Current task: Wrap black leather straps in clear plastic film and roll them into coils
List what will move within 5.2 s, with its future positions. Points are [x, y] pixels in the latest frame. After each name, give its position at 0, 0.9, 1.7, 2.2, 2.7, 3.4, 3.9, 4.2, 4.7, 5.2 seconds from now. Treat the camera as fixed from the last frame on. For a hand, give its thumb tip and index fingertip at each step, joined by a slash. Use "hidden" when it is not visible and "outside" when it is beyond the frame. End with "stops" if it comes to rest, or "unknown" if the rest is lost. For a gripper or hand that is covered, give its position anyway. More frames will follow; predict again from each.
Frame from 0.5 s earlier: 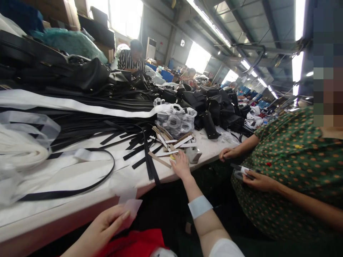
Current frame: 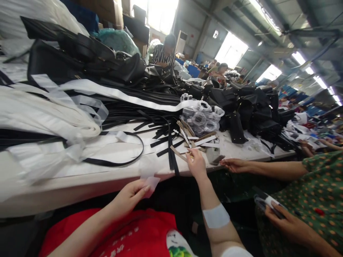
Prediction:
clear plastic film sleeve: [151, 184] [148, 182] [147, 184] [141, 183] [110, 161] [110, 161] [104, 161] [102, 163] [147, 196] [134, 194]
black leather strap: hidden hidden hidden hidden hidden [125, 116] [171, 127] [164, 165] [164, 173] [154, 179]
black leather strap: hidden hidden hidden hidden hidden hidden hidden [135, 160] [171, 149] [167, 155]
left hand: [151, 186]/[150, 197] [153, 193]/[145, 205] [150, 197]/[151, 204] [144, 192]/[147, 199] [105, 166]/[111, 163] [106, 167]/[111, 165] [108, 165]/[111, 167] [108, 163]/[113, 168] [148, 212]/[149, 226] [140, 186]/[145, 198]
right hand: [186, 156]/[185, 152] [147, 188]/[159, 188] [150, 178]/[148, 178] [133, 182]/[144, 180] [126, 125]/[128, 125] [131, 111]/[128, 111] [180, 114]/[179, 111] [175, 143]/[171, 139] [160, 168]/[150, 165] [152, 172]/[140, 174]

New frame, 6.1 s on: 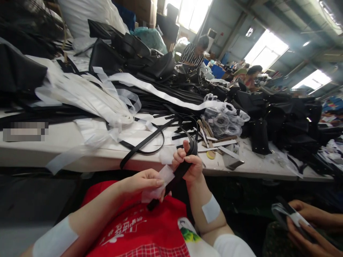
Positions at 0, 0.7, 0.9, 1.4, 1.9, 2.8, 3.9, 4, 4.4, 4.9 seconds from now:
clear plastic film sleeve: [159, 183] [160, 173] [150, 171] [150, 189] [150, 190] [157, 184] [152, 176] stops
black leather strap: [182, 170] [173, 158] [180, 157] [182, 155] [182, 159] stops
left hand: [165, 181]/[163, 201] [161, 178]/[160, 188] [149, 179]/[149, 188] [151, 203]/[146, 216] [151, 204]/[152, 218] [158, 192]/[153, 205] [155, 181]/[149, 185] [154, 181]/[149, 185] [156, 180]/[152, 184] [157, 180]/[153, 184]
right hand: [185, 158]/[182, 143] [164, 164]/[159, 166] [192, 147]/[184, 150] [210, 138]/[201, 141] [209, 138]/[200, 142] [190, 144]/[189, 145] [215, 121]/[209, 134] [214, 122]/[209, 134] [213, 124]/[209, 134] [213, 125]/[209, 134]

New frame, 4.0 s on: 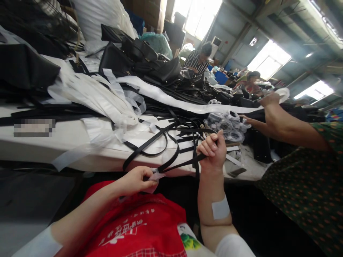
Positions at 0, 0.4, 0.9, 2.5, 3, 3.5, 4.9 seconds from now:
clear plastic film sleeve: [155, 178] [156, 178] [157, 177] hidden hidden [153, 168] [156, 172]
black leather strap: [182, 164] [183, 164] [184, 163] [167, 158] [164, 153] [164, 155] [172, 151]
right hand: [220, 128]/[215, 140] [219, 130]/[215, 140] [218, 131]/[215, 140] [179, 139]/[169, 135] [151, 154]/[141, 151] [169, 138]/[156, 141] [190, 121]/[189, 120]

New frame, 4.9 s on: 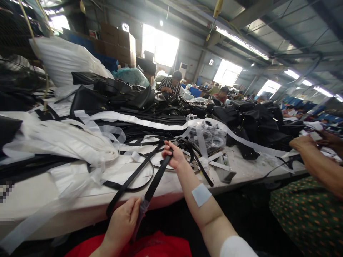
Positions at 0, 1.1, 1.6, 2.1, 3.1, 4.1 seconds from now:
clear plastic film sleeve: [143, 208] [150, 194] [153, 189] [161, 176] [175, 157] [182, 148]
black leather strap: [157, 178] [168, 161] [167, 165] [172, 159] [194, 122] [202, 113]
left hand: [140, 200]/[142, 206] [146, 187]/[146, 197] [151, 181]/[150, 191] [158, 168]/[159, 177] [173, 142]/[173, 153] [186, 119]/[186, 133]
right hand: [169, 141]/[168, 142] [188, 121]/[181, 127] [183, 135]/[182, 146] [160, 159]/[149, 163] [210, 73]/[189, 98] [228, 68]/[203, 84]

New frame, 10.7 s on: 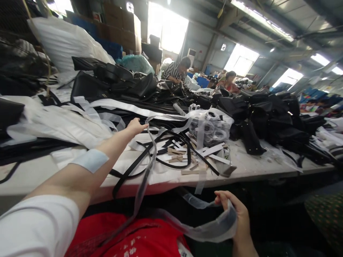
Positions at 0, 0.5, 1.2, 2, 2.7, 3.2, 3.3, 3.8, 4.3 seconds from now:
clear plastic film sleeve: [185, 228] [185, 207] [187, 203] [175, 218] [166, 219] [171, 207] [173, 207] stops
black leather strap: [146, 182] [182, 208] [184, 206] [174, 219] [164, 220] [170, 208] [172, 208] [174, 208] [175, 210]
left hand: [152, 129]/[145, 125] [168, 187]/[170, 177] [168, 217]/[153, 227] [178, 222]/[166, 232] [176, 211]/[171, 225] [166, 201]/[158, 214] [165, 200]/[158, 215] [158, 190]/[149, 211] [158, 196]/[147, 216]
right hand: [220, 195]/[216, 194] [204, 186]/[200, 187] [223, 204]/[223, 194] [185, 219]/[191, 223] [170, 221]/[176, 225] [184, 214]/[188, 216] [189, 213]/[194, 215] [197, 220]/[196, 209] [201, 218]/[198, 209]

